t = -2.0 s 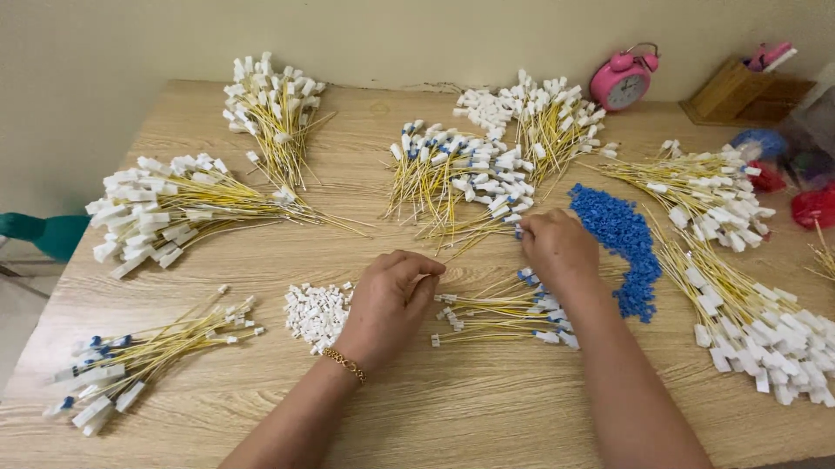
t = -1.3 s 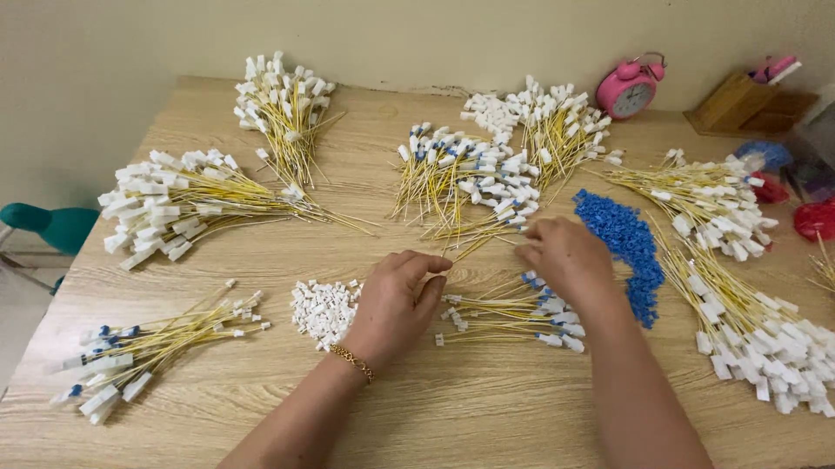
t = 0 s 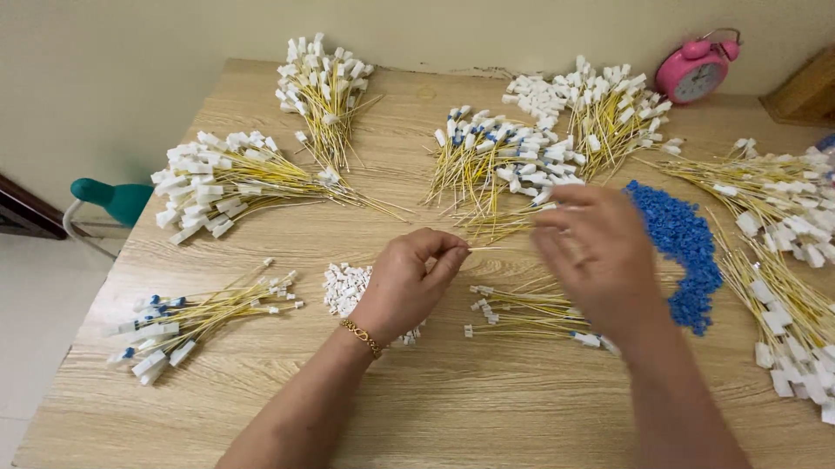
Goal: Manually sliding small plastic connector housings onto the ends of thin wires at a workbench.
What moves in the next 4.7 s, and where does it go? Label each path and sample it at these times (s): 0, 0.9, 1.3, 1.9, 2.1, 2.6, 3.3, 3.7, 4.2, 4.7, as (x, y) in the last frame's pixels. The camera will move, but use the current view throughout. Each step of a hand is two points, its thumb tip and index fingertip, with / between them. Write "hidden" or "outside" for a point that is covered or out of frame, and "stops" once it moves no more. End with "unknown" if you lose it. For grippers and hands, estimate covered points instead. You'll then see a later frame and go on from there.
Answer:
yellow wire with white and blue connector: (502, 248) (489, 251) (491, 251) (492, 253) (493, 254) (488, 259) (508, 256) (510, 257) (509, 263) (506, 263)
small white connector housing: hidden hidden hidden hidden hidden hidden hidden (393, 229) (462, 253) (463, 255)
left hand: (464, 255)/(461, 251) (464, 261)/(462, 254) (456, 255)/(462, 248) (451, 251)/(461, 245) (453, 252)/(460, 250) (449, 252)/(450, 251) (378, 266)/(369, 267) (400, 235)/(395, 236) (448, 247)/(464, 247) (448, 247)/(465, 248)
right hand: (532, 235)/(539, 221) (483, 252)/(484, 253) (482, 255)/(482, 257) (483, 256)/(484, 259) (482, 257)/(484, 259) (479, 262)/(481, 263) (485, 256)/(489, 260) (486, 257)/(489, 259) stops

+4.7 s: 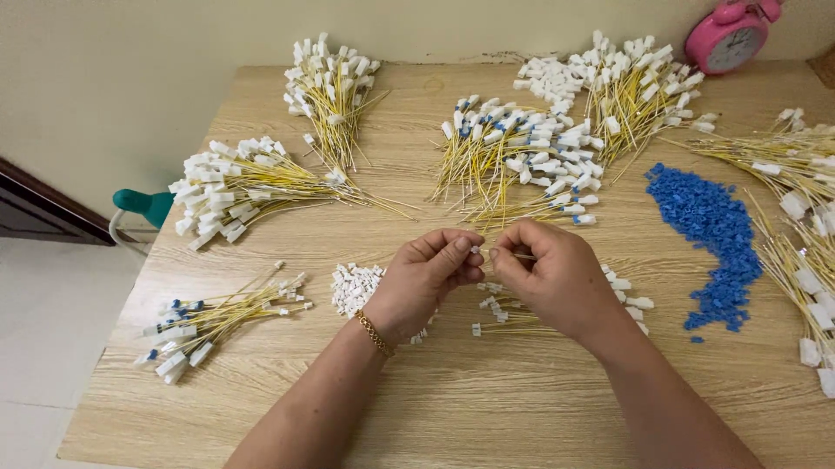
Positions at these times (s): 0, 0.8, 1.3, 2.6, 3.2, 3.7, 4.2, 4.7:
yellow wire with white and blue connector: (519, 255) (518, 259) (515, 260) (544, 274) (544, 274) hidden hidden hidden
yellow wire with white and blue connector: (539, 219) (539, 219) (539, 219) (578, 212) (536, 250) (484, 241) (493, 239) (500, 243)
left hand: (461, 241)/(479, 241) (468, 244)/(482, 242) (474, 248)/(485, 247) (494, 246)/(483, 203) (495, 255)/(498, 254) (474, 251)/(470, 245) (450, 238)/(462, 241) (461, 242)/(465, 247)
right hand: (498, 256)/(505, 258) (498, 258)/(505, 260) (492, 258)/(497, 264) (643, 227)/(650, 212) (585, 265)/(589, 248) (487, 252)/(488, 240) (500, 243)/(504, 243) (489, 252)/(488, 240)

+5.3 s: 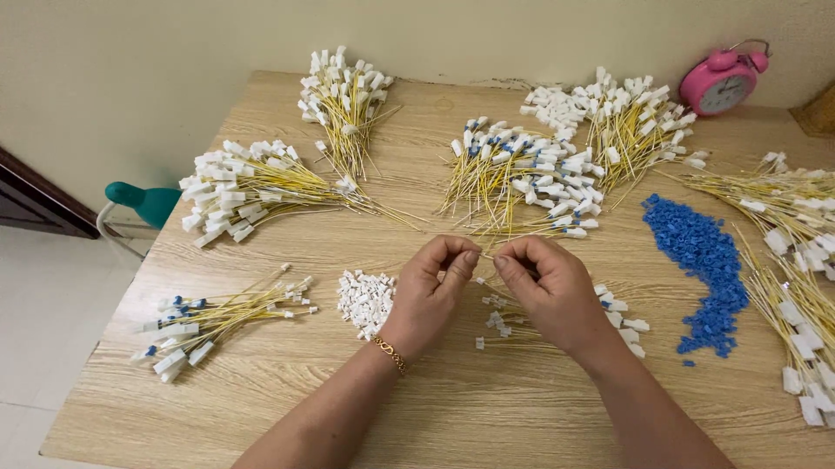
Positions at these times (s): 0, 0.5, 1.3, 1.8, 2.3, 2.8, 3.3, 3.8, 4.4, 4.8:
yellow wire with white and blue connector: (509, 261) (508, 263) (520, 266) (522, 268) (520, 270) (519, 272) (522, 274) stops
small white connector housing: hidden hidden hidden hidden hidden hidden (454, 247) (474, 267) stops
left hand: (472, 257)/(476, 256) (472, 261)/(480, 255) (365, 273)/(360, 254) (445, 322)/(430, 286) (399, 249)/(399, 245) (411, 269)/(403, 263) (446, 252)/(451, 247) (459, 260)/(471, 257) (463, 266)/(476, 261) (464, 267)/(475, 261)
right hand: (501, 263)/(500, 262) (503, 267)/(503, 266) (500, 265)/(505, 264) (499, 266)/(504, 262) (497, 268)/(502, 265) (495, 269)/(501, 268) (498, 273)/(500, 274) stops

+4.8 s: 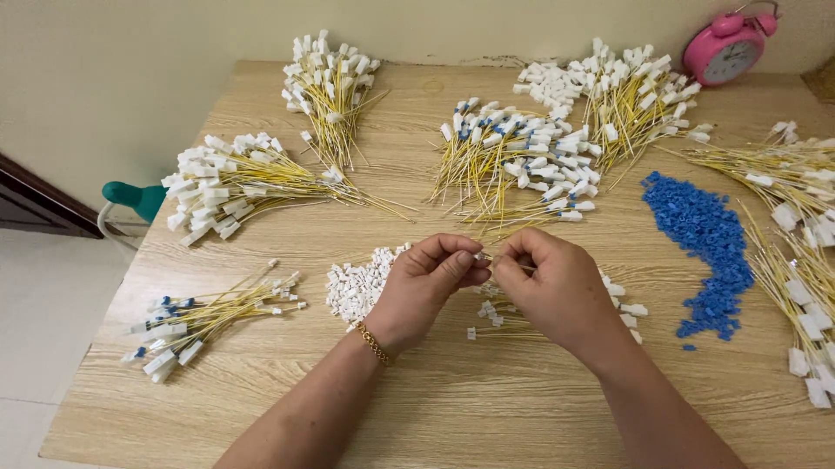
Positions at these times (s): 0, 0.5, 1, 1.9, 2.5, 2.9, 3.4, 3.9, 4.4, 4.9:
yellow wire with white and blue connector: (521, 266) (518, 268) (521, 271) (539, 279) hidden hidden hidden hidden hidden hidden
yellow wire with white and blue connector: (526, 221) (526, 221) (526, 221) (526, 221) (490, 266) (512, 241) (502, 257) (506, 256) (506, 257) (510, 262)
left hand: (463, 255)/(475, 248) (467, 257)/(477, 252) (476, 260)/(485, 257) (482, 275)/(488, 264) (498, 276)/(499, 234) (463, 257)/(464, 255) (482, 264)/(483, 262) (472, 258)/(481, 252) stops
right hand: (502, 264)/(506, 265) (495, 267)/(503, 269) (502, 271)/(504, 272) (571, 234)/(575, 224) (518, 278)/(513, 257) (566, 245)/(571, 218) (498, 264)/(502, 252) (507, 260)/(506, 256) (501, 260)/(499, 258) (500, 263)/(500, 262)

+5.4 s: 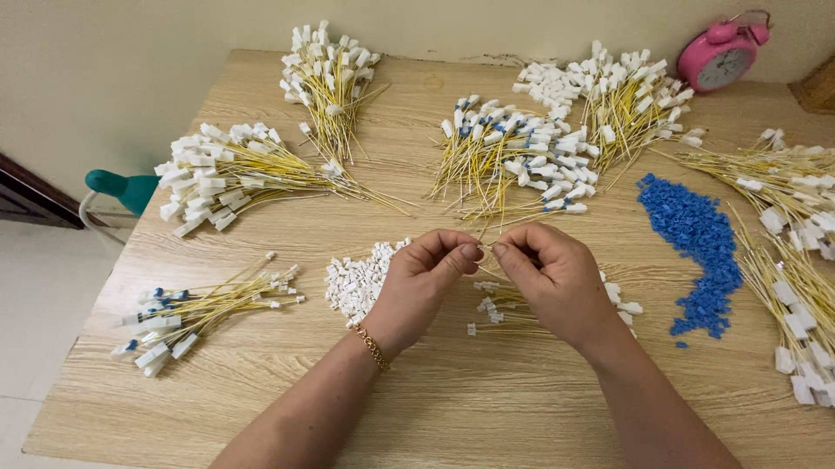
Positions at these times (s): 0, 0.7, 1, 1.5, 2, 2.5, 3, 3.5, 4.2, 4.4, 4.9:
yellow wire with white and blue connector: (509, 250) (515, 259) (531, 250) (521, 252) (524, 251) (520, 251) (519, 253) (515, 255) (515, 255) (515, 256) (538, 264)
left hand: (469, 251)/(477, 248) (469, 250)/(476, 256) (410, 211)/(420, 219) (415, 242)/(399, 238) (464, 243)/(469, 238) (463, 245)/(479, 236) (466, 245)/(481, 237) (469, 248)/(483, 238) (470, 249)/(481, 238) (472, 251)/(482, 243) (491, 268)/(497, 260)
right hand: (500, 251)/(499, 254) (495, 256)/(498, 257) (508, 249)/(509, 247) (497, 249)/(501, 251) (502, 249)/(503, 251) (500, 252)/(500, 252) (499, 251)/(502, 257) (495, 253)/(501, 256) (497, 257)/(499, 260) (492, 257)/(494, 257) (556, 231)/(558, 229)

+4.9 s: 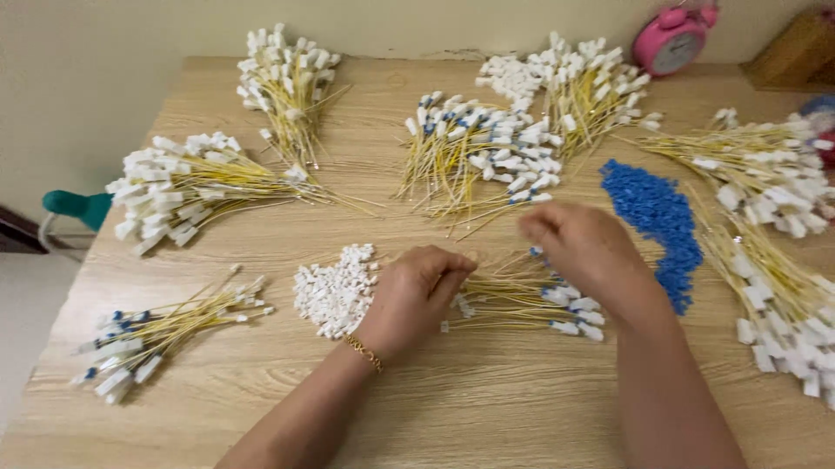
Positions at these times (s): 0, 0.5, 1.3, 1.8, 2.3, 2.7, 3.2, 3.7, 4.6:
yellow wire with white and blue connector: (497, 210) (497, 210) (456, 260) (513, 247) (500, 269) (469, 260) (459, 258) (465, 259) (468, 257)
left hand: (463, 271)/(468, 262) (456, 274)/(463, 262) (462, 268)/(469, 256) (471, 265)/(469, 214) (452, 279)/(455, 276) (449, 269)/(449, 265) (433, 265)/(438, 256) stops
right hand: (524, 229)/(527, 225) (546, 217)/(547, 202) (487, 275)/(485, 253) (558, 256)/(564, 229) (561, 279)/(565, 253) (465, 266)/(462, 252) (460, 265)/(458, 259) (461, 263)/(461, 261) (464, 261)/(465, 260)

